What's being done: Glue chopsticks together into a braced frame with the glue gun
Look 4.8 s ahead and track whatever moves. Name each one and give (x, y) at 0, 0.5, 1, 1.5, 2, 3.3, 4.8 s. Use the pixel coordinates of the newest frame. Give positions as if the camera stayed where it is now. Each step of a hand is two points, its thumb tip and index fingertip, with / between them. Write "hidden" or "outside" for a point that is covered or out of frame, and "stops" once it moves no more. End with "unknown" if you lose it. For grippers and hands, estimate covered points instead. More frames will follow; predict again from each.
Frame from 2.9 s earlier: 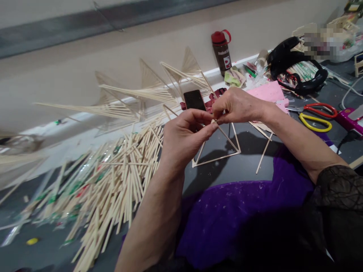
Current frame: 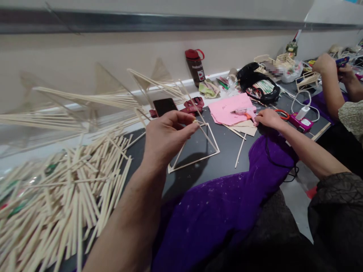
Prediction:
pink hot glue gun: (247, 113) (248, 111) (248, 95) (240, 102) (233, 103) (225, 106) (225, 110)
braced chopstick frame: (195, 144) (193, 144) (192, 144) (198, 141) (200, 138) (196, 141) (195, 141)
right hand: (256, 119)/(257, 122) (252, 116)/(256, 121) (251, 107)/(253, 106) (237, 126)/(233, 116) (232, 125)/(222, 116) (228, 127)/(225, 125) (227, 128)/(226, 125)

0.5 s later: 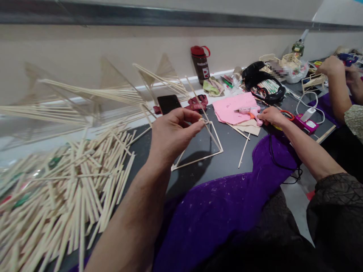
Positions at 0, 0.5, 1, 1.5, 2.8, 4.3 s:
pink hot glue gun: (253, 111) (255, 94) (249, 101) (241, 102) (234, 105) (232, 109)
braced chopstick frame: (198, 143) (197, 142) (202, 139) (206, 136) (201, 139) (200, 139)
right hand: (256, 116)/(260, 121) (256, 107)/(258, 105) (242, 126)/(239, 116) (237, 125)/(227, 115) (234, 126)/(230, 124) (233, 127)/(230, 124)

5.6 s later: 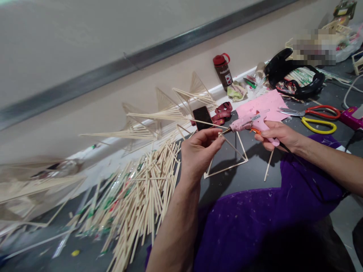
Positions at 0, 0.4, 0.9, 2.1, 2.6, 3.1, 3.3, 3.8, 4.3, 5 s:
pink hot glue gun: (252, 122) (269, 104) (276, 102) (276, 118) stops
right hand: (258, 138)/(257, 132) (271, 120)/(266, 120) (277, 109)/(273, 107) (225, 135)/(219, 133) (226, 132)/(223, 135) (228, 132)/(225, 135) stops

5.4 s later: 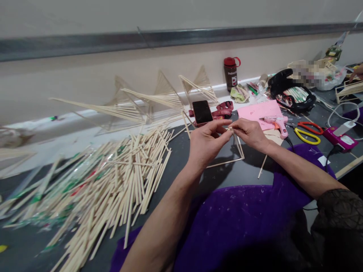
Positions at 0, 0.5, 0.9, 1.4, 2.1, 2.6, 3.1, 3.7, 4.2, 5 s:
left hand: (232, 132)/(232, 125) (234, 134)/(235, 126) (232, 127)/(235, 129) (232, 127)/(234, 127) (231, 128)/(233, 126) (231, 127)/(232, 126) (230, 128)/(229, 133) (231, 127)/(226, 130) (230, 127)/(232, 127) (230, 126)/(231, 128)

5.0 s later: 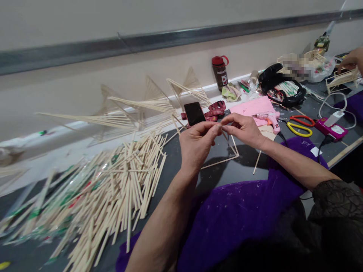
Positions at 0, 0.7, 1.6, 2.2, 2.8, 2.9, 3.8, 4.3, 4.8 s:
left hand: (219, 125)/(221, 128) (221, 135)/(218, 128) (225, 133)/(218, 131) (226, 133)/(218, 132) (228, 135)/(216, 132) (228, 135)/(214, 132) (224, 133)/(218, 133) stops
right hand: (220, 127)/(219, 126) (217, 133)/(216, 128) (220, 132)/(217, 130) (221, 132)/(217, 132) (221, 130)/(218, 131) (221, 131)/(218, 131) (222, 128)/(223, 133) stops

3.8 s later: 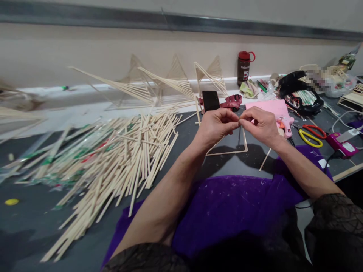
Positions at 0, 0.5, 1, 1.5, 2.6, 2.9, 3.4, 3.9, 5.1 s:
left hand: (242, 125)/(237, 123) (242, 125)/(237, 123) (242, 126)/(238, 123) (241, 123)/(241, 116) (190, 125)/(187, 130) (199, 144)/(195, 154) (207, 156)/(201, 154) (207, 153)/(203, 154) (205, 152)/(202, 154)
right hand: (241, 120)/(241, 125) (240, 120)/(240, 125) (242, 118)/(239, 125) (246, 112)/(240, 117) (258, 110)/(256, 116) (259, 115)/(260, 122) (256, 144)/(254, 145) (252, 145)/(249, 145) (250, 150)/(250, 151)

